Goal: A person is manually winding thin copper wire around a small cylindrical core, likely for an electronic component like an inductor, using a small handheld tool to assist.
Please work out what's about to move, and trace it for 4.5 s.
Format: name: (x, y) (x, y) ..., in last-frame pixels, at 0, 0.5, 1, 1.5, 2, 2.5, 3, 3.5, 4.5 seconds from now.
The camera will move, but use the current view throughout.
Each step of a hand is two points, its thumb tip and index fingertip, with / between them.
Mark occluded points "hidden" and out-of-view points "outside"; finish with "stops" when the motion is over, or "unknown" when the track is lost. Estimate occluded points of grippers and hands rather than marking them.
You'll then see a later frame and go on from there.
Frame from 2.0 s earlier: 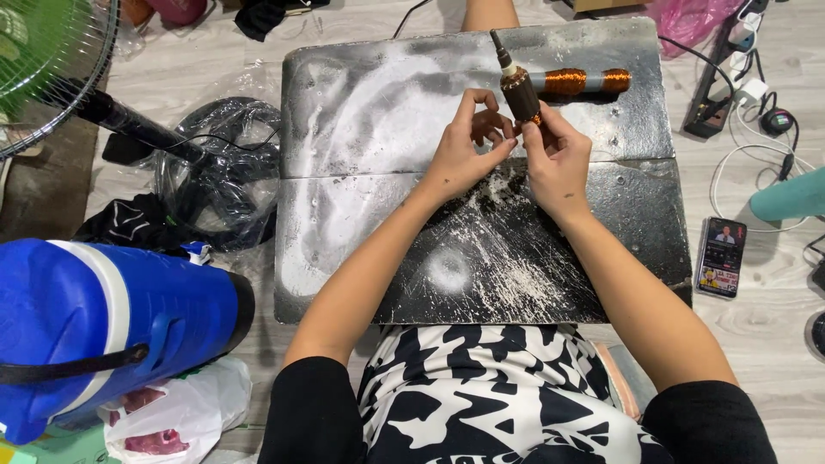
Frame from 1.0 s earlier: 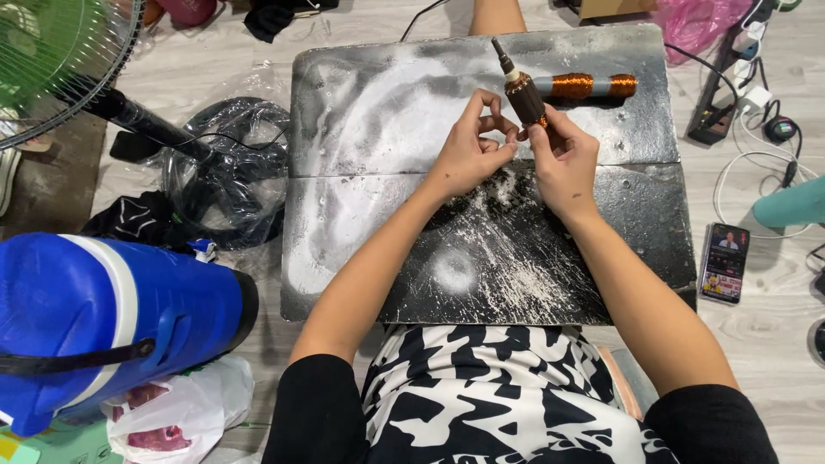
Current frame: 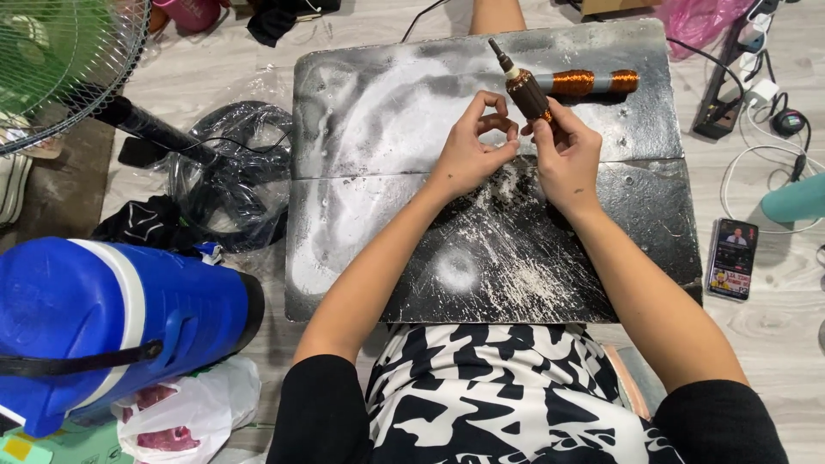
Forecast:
copper-wound motor armature: (527, 95) (524, 100) (529, 95) (533, 97) (536, 94) (536, 95) (549, 102) (553, 106) (554, 98)
black pedestal fan with green blades: (122, 113) (122, 113) (122, 113) (122, 113) (122, 113) (122, 113) (122, 113) (122, 113) (154, 113)
left hand: (511, 142)/(505, 114) (513, 140)/(498, 124) (516, 144)/(495, 128) (521, 140)/(501, 122) (528, 140)/(511, 115) (497, 139)/(501, 117) (243, 317)/(233, 291) (60, 210)/(32, 179) (156, 117)/(148, 103)
right hand: (541, 125)/(539, 99) (541, 122)/(537, 97) (544, 121)/(543, 94) (547, 119)/(543, 93) (549, 116)/(547, 92) (549, 121)/(549, 97) (561, 131)/(559, 102) (563, 133)/(560, 111) (566, 125)/(562, 105)

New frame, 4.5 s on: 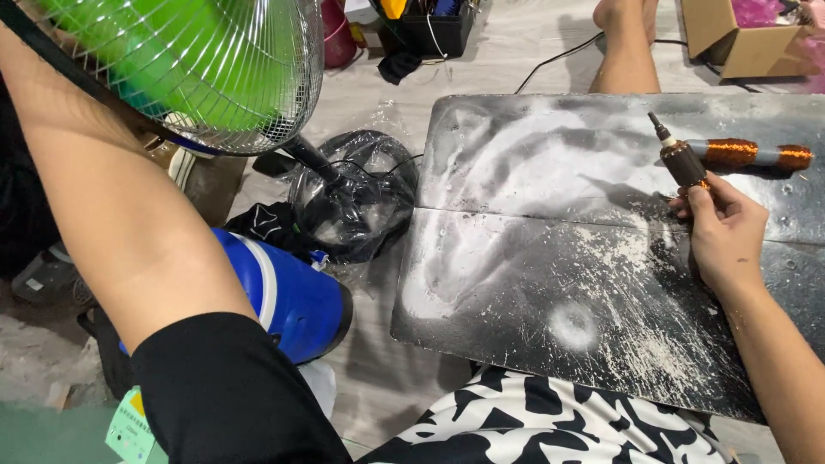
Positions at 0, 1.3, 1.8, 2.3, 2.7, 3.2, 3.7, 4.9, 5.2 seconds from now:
copper-wound motor armature: (685, 165) (674, 172) (675, 168) (675, 166) (680, 167) (663, 168) stops
black pedestal fan with green blades: (277, 131) (272, 137) (274, 138) (300, 105) (306, 108) (306, 120) (312, 126) (284, 116) (284, 110)
left hand: (278, 135)/(274, 122) (358, 194)/(298, 183) (358, 256)/(350, 212) (376, 201)/(380, 182) (382, 253)/(351, 237) (406, 237)/(400, 243) (380, 264)/(357, 233) (365, 233)/(366, 216) (395, 234)/(379, 210)
right hand: (695, 195)/(692, 173) (685, 201)/(679, 178) (686, 196)/(683, 174) (687, 195)/(683, 173) (695, 195)/(689, 175) (677, 195)/(677, 174) stops

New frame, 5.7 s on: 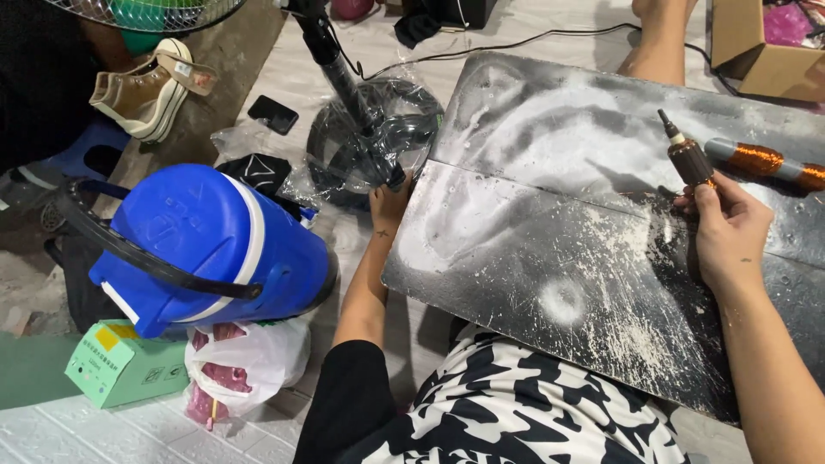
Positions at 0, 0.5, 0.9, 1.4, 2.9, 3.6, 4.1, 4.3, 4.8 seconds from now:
copper-wound motor armature: (691, 164) (689, 163) (673, 159) (623, 190) (590, 213) (591, 187) (597, 188) (586, 215) (582, 191)
black pedestal fan with green blades: (324, 49) (312, 49) (336, 35) stops
left hand: (404, 184)/(408, 168) (421, 184)/(403, 156) (434, 172)/(426, 137) (487, 188)/(499, 148) (586, 227)/(586, 204) (600, 200)/(602, 154) (611, 212)/(599, 184) (598, 236)/(598, 209) (595, 208)/(590, 190)
right hand: (701, 194)/(702, 170) (702, 192)/(703, 172) (687, 190)/(684, 168) (654, 201)/(648, 180) (614, 205)/(612, 203) (621, 202)/(635, 161) (629, 205)/(628, 195) (624, 204)/(624, 199) (624, 208)/(625, 207)

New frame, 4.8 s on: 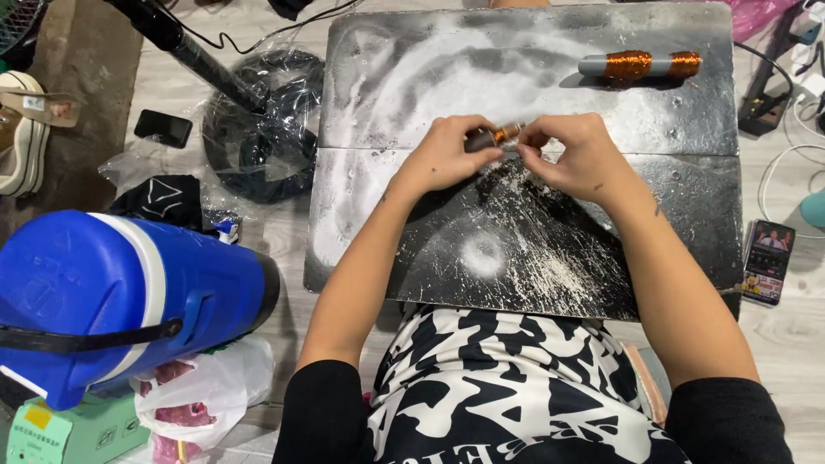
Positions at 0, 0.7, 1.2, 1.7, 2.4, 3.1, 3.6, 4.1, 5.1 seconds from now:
copper-wound motor armature: (482, 139) (467, 119) (483, 176) (485, 129) (479, 126) (482, 130) (475, 124) (483, 133) (482, 166)
left hand: (498, 154)/(493, 137) (493, 124)/(490, 129) (490, 190)/(490, 193) (507, 130)/(504, 138) (498, 122)/(500, 132) (501, 137)/(503, 141) (499, 125)/(498, 131) (506, 142)/(504, 143) (509, 180)/(495, 152)
right hand: (522, 147)/(523, 146) (521, 132)/(516, 130) (515, 150)/(510, 146) (515, 131)/(515, 126) (524, 127)/(525, 127) (516, 131)/(517, 132) (519, 136)/(517, 131) (517, 138)/(512, 136) (518, 161)/(490, 147)

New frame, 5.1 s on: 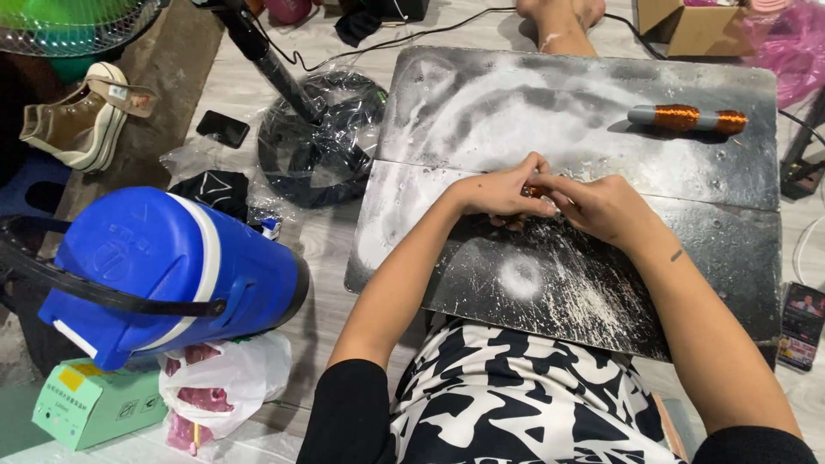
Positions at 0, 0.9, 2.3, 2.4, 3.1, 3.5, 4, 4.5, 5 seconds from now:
copper-wound motor armature: (526, 192) (521, 199) (515, 193) (534, 187) (549, 125) (544, 125) (536, 121) (536, 138) (558, 144)
left hand: (552, 208)/(540, 180) outside/(219, 9) (507, 154)/(484, 145) (547, 220)/(520, 177) (564, 130)/(561, 116) (566, 129)/(567, 114) (548, 117)/(553, 119) (546, 124)/(550, 138) (578, 141)/(572, 143)
right hand: (561, 191)/(537, 175) (561, 194)/(548, 179) (555, 195)/(545, 173) (555, 195)/(546, 172) (591, 140)/(593, 138) (592, 141)/(589, 138) (583, 147)/(571, 129) (596, 153)/(582, 148) (579, 153)/(583, 143)

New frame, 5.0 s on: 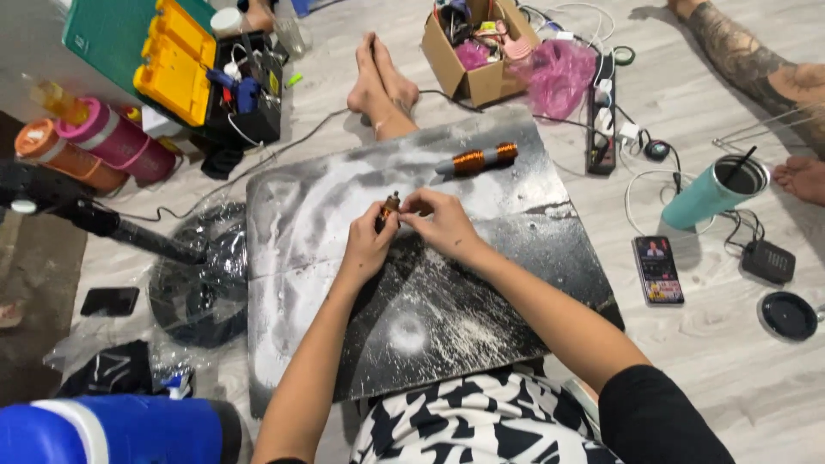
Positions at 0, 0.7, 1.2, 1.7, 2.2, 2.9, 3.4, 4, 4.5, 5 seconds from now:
copper-wound motor armature: (385, 218) (387, 215) (381, 222) (379, 222) (373, 215) (367, 215) (374, 217) (359, 210) (362, 217) (369, 223)
left hand: (397, 212)/(398, 212) (385, 210)/(394, 210) (393, 217)/(399, 212) (385, 215)/(393, 216) (378, 208)/(389, 212) (374, 210)/(384, 211) (378, 211)/(392, 215) (363, 207)/(375, 211) (369, 211)/(380, 217) (382, 218)/(384, 218)
right hand: (404, 219)/(403, 211) (401, 221)/(397, 211) (398, 225)/(392, 198) (392, 227)/(391, 209) (394, 225)/(389, 195) (401, 227)/(389, 194) (393, 223)/(382, 193) (398, 223)/(392, 199) (388, 221)/(382, 209) (387, 225)/(391, 202)

